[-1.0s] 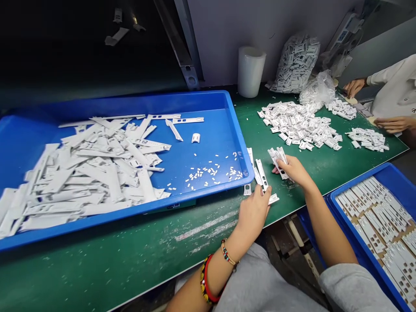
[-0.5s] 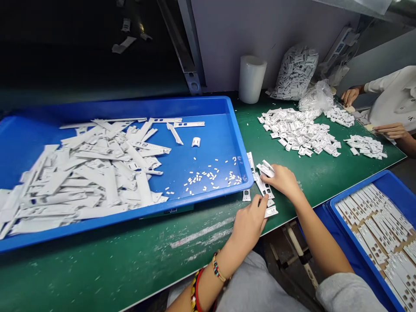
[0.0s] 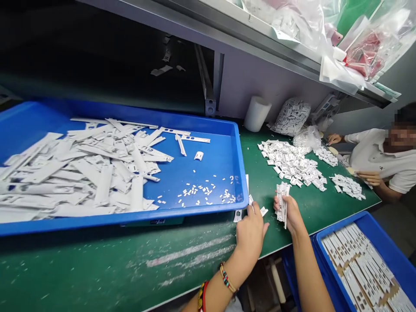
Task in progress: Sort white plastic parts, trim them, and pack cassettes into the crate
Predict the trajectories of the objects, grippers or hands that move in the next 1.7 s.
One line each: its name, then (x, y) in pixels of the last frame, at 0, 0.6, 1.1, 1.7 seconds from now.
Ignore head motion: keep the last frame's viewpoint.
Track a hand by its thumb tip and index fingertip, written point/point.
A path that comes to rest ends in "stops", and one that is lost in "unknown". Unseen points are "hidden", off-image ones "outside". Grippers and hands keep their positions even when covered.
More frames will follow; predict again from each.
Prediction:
bunch of white plastic cassettes: (282, 203) (285, 212) (270, 180) (254, 193)
white plastic cassette: (263, 212) (269, 207) (249, 226) (263, 219)
left hand: (264, 223)/(253, 202) (255, 218)/(261, 217) (225, 231)/(234, 224) (230, 228)/(238, 211)
right hand: (282, 193)/(275, 194) (278, 202)/(281, 209) (261, 180)/(265, 178) (251, 197)/(257, 192)

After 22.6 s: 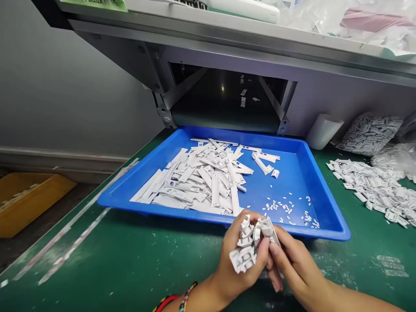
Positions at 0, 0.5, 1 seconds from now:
bunch of white plastic cassettes: (246, 246) (256, 254) (256, 255)
left hand: (265, 241)/(263, 228) (270, 257)/(262, 223) (265, 251)/(264, 233)
right hand: (268, 248)/(251, 238) (270, 261)/(264, 220) (270, 267)/(266, 226)

